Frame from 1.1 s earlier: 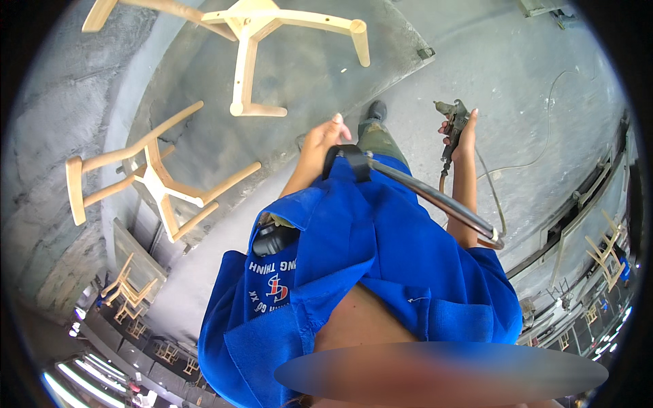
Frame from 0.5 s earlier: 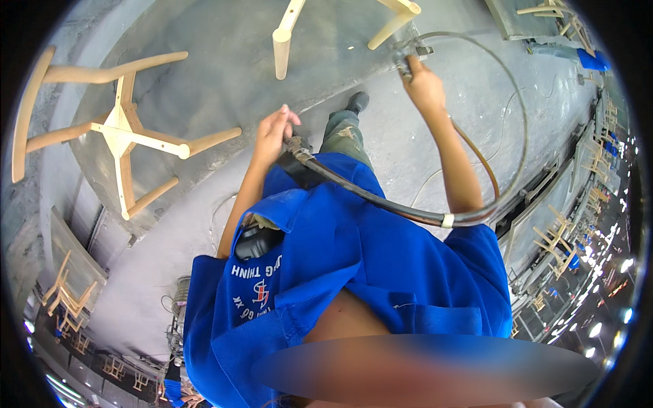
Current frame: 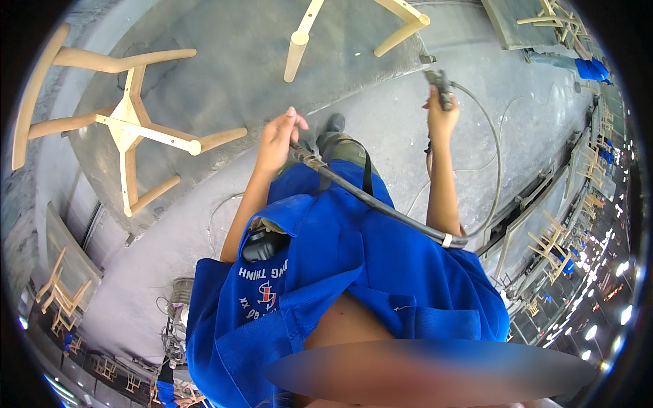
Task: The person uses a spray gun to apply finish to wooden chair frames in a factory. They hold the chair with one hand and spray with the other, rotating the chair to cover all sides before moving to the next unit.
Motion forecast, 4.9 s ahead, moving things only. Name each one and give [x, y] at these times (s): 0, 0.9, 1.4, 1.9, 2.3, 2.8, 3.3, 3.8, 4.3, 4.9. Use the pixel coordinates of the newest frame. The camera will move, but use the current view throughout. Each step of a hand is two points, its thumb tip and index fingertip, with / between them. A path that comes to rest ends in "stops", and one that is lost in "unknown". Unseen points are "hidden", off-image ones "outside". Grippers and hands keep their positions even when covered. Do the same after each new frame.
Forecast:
metal spray gun: [441, 87] [405, 89] [366, 107] [297, 104] [306, 68] [267, 5] outside outside outside [374, 60]
gray and brown spray hoses: [398, 215] [424, 190] [372, 192] [313, 239] [280, 256] [304, 195] [301, 176] [334, 210] [374, 180] [364, 145]
left hand: [290, 108]/[304, 128] [364, 129]/[365, 147] [297, 153]/[300, 164] [180, 170]/[201, 176] [166, 160]/[190, 163] [166, 178]/[187, 178] [171, 181]/[192, 181] [193, 152]/[216, 154] [225, 129]/[246, 137] [313, 99]/[311, 112]
right hand: [430, 87]/[431, 91] [411, 86]/[399, 92] [363, 101]/[359, 108] [291, 114]/[304, 107] [291, 79]/[316, 68] [263, 19]/[276, 5] [259, 5]/outside outside [384, 1]/[389, 3] [392, 77]/[373, 56]

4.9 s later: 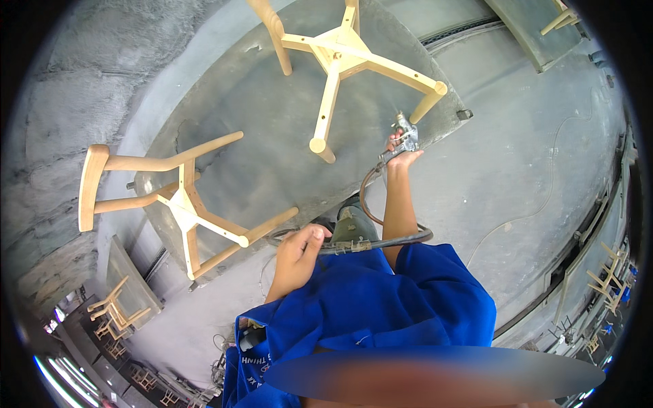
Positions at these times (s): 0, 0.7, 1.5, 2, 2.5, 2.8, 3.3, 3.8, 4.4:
metal spray gun: [405, 136] [402, 143] [442, 117] [201, 69] [117, 94] hidden hidden [556, 66] [402, 285]
gray and brown spray hoses: [388, 243] [398, 234] [385, 273] [347, 325] [318, 350] [372, 305] [462, 248] [463, 251] [383, 359]
left hand: [319, 231]/[323, 236] [336, 235]/[337, 238] [289, 228]/[300, 233] [267, 254]/[275, 243] [238, 254]/[250, 245] [248, 237]/[266, 228] [306, 203]/[328, 197] [353, 198]/[365, 201] [384, 246]/[382, 244]
right hand: [425, 151]/[403, 132] [424, 140]/[398, 135] [480, 124]/[431, 109] [182, 70]/[243, 79] [88, 115]/[147, 66] unknown

